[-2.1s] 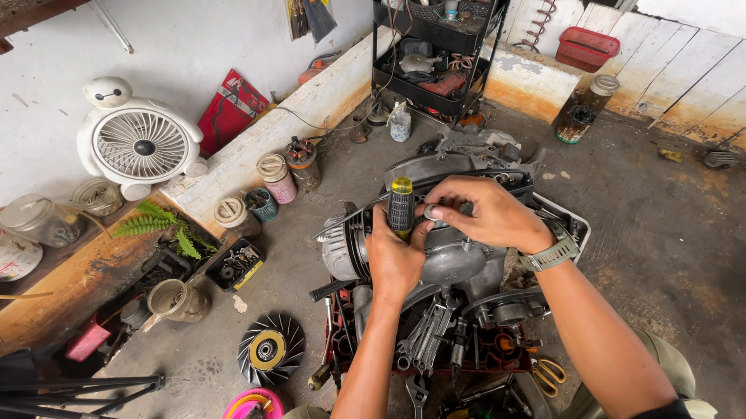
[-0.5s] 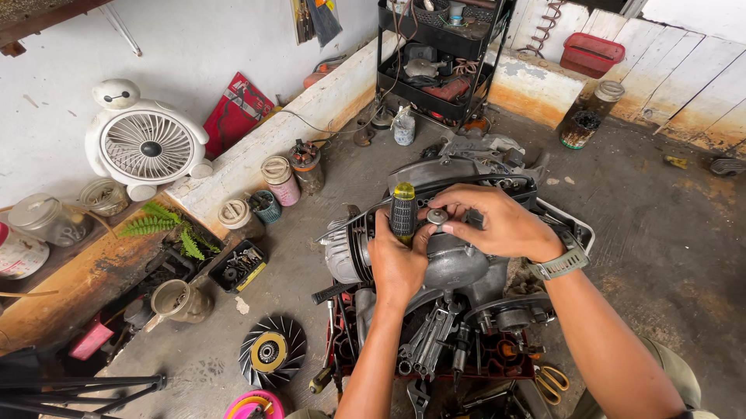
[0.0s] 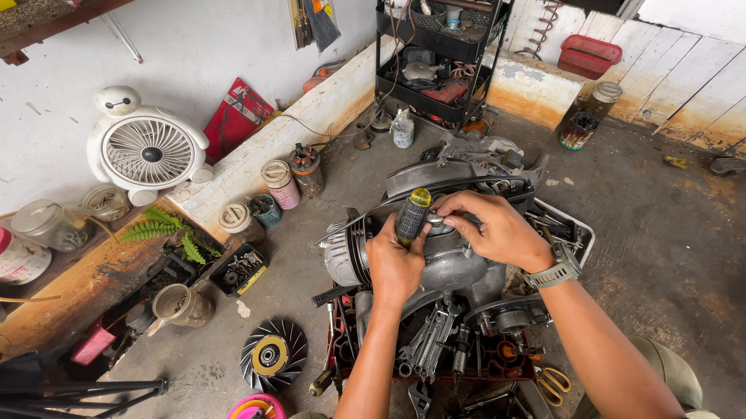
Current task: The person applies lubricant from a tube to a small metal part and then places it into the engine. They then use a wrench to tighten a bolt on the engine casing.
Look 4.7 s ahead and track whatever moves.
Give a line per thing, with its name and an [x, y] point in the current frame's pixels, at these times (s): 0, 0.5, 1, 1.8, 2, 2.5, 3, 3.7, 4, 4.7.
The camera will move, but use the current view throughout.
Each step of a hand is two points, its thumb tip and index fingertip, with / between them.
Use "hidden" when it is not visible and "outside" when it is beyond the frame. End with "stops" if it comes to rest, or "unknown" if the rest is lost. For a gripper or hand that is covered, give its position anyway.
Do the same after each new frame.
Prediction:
yellow and black screwdriver: [413, 216] [414, 215] [408, 220] [401, 337] [409, 359] [411, 369] [382, 350] [255, 348] [332, 325] [368, 321]
small round metal cap: [436, 218] [436, 212] [432, 211] [479, 326] [477, 343] [458, 363] [414, 350] [369, 324] [371, 319] hidden
left hand: [427, 226]/[415, 222] [420, 222]/[416, 221] [416, 219]/[415, 220] [462, 329]/[451, 316] [467, 347]/[453, 336] [451, 368]/[445, 358] [405, 352]/[398, 345] [295, 337]/[288, 331] [354, 337]/[343, 335] [372, 334]/[362, 325]
right hand: [447, 219]/[442, 215] [442, 209]/[438, 203] [441, 204]/[434, 200] [505, 331]/[486, 319] [502, 348]/[484, 335] [470, 360]/[457, 344] [424, 361]/[416, 339] [372, 321]/[371, 316] [376, 320]/[375, 314] [381, 325]/[381, 317]

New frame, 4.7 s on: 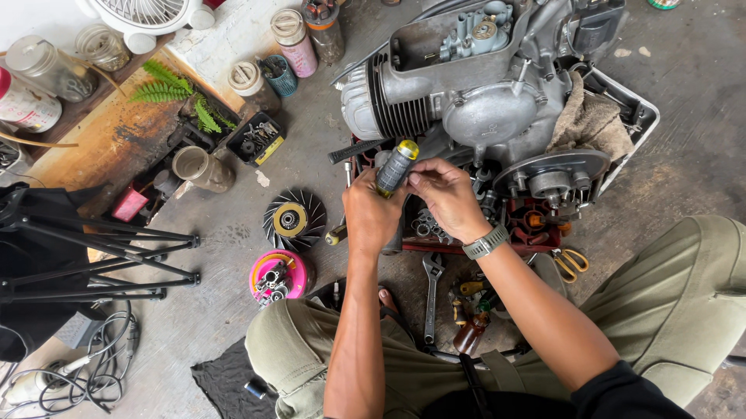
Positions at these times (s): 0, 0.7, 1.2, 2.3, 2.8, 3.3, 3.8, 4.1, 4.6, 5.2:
yellow and black screwdriver: [396, 169] [383, 154] [391, 159] [377, 154] [476, 63] outside outside outside outside outside
left hand: [400, 182]/[390, 173] [383, 175]/[378, 182] [377, 182]/[375, 184] [394, 168]/[396, 176] [487, 120]/[512, 67] outside outside outside outside outside
right hand: [410, 176]/[411, 168] [399, 182]/[402, 173] [396, 187]/[396, 180] [410, 192]/[407, 185] [479, 177]/[469, 173] [497, 23]/[494, 7] [487, 19]/[482, 9] outside/[479, 1] [470, 16]/outside [473, 10]/outside

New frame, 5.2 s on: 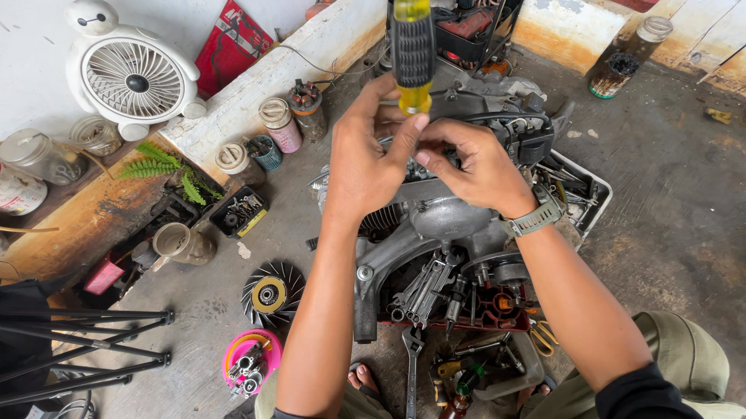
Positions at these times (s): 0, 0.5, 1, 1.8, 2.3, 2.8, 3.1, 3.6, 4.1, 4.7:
yellow and black screwdriver: [413, 52] [446, 226] [416, 276] hidden hidden hidden hidden hidden hidden hidden
left hand: [424, 119]/[412, 78] [434, 262]/[430, 231] [303, 243]/[314, 224] [251, 251]/[263, 237] [274, 243]/[284, 231] [380, 206]/[382, 193] [419, 170]/[423, 155] [421, 169]/[421, 160] stops
right hand: [419, 155]/[414, 143] [436, 236]/[434, 180] [412, 283]/[407, 257] [327, 298]/[315, 286] [333, 302]/[321, 286] [435, 241]/[419, 234] [469, 163]/[460, 139] [447, 161]/[437, 143] [445, 169]/[436, 145] [457, 151]/[461, 146]

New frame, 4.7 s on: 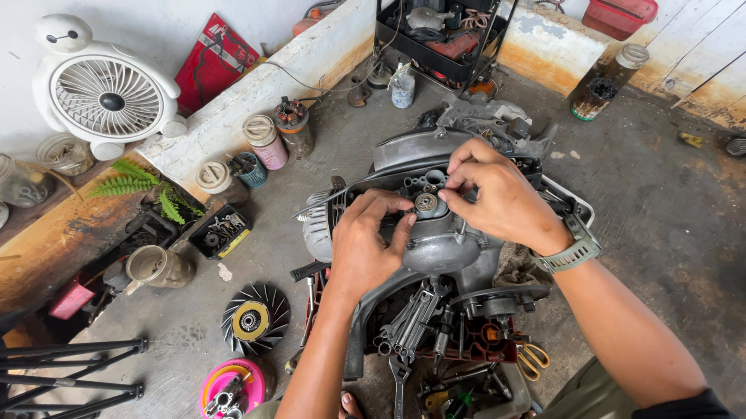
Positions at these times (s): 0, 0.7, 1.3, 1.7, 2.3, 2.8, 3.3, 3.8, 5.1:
left hand: [413, 215]/[411, 207] [404, 212]/[412, 205] [397, 212]/[410, 205] [392, 210]/[408, 203] [392, 210]/[409, 201] [406, 213]/[410, 205] [406, 213]/[407, 208] [402, 210]/[409, 204] [404, 208]/[410, 198]

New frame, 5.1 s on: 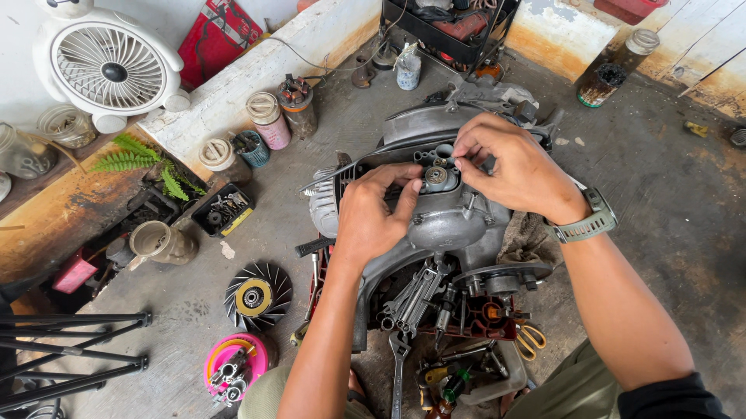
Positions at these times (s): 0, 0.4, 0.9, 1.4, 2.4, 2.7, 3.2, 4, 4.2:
grey carburetor cover with white float: [437, 178] [437, 178] [437, 178] [437, 178] [436, 178] [436, 173] [444, 167] [486, 265] [480, 305]
left hand: [416, 179]/[422, 170] [417, 177]/[422, 169] [423, 185]/[423, 177] [419, 182]/[428, 172] [422, 180]/[425, 170] [419, 173]/[428, 163] [428, 169]/[434, 149] [471, 273]/[491, 262] [469, 314]/[487, 303]
right hand: [461, 164]/[458, 155] [466, 159]/[455, 144] [453, 159]/[442, 154] [455, 156]/[447, 153] [442, 186]/[436, 165] [440, 180]/[435, 160] [449, 173]/[443, 151] [490, 274]/[485, 248] [485, 314]/[478, 290]

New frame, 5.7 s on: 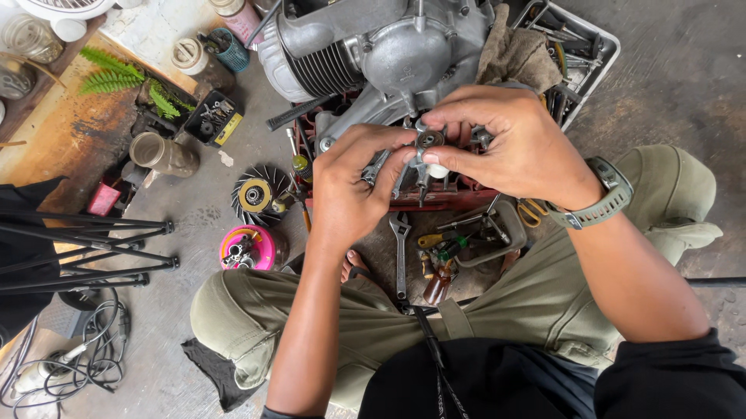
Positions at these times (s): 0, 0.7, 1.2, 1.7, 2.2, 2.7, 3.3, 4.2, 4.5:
grey carburetor cover with white float: [429, 143] [432, 166] [437, 201] [432, 189] [461, 174] [464, 164] [364, 119] [415, 167] [430, 171]
left hand: [412, 150]/[413, 138] [414, 182]/[409, 150] [430, 214]/[427, 192] [415, 198]/[419, 175] [452, 197]/[449, 178] [452, 186]/[449, 164] [344, 134]/[345, 115] [400, 164]/[406, 154] [414, 154]/[426, 159]
right hand: [424, 157]/[425, 127] [454, 166]/[444, 137] [445, 211]/[437, 184] [471, 175]/[456, 170] [449, 193]/[436, 188] [454, 187]/[443, 184] [505, 136]/[484, 128] [425, 176]/[422, 185] [443, 170]/[444, 191]

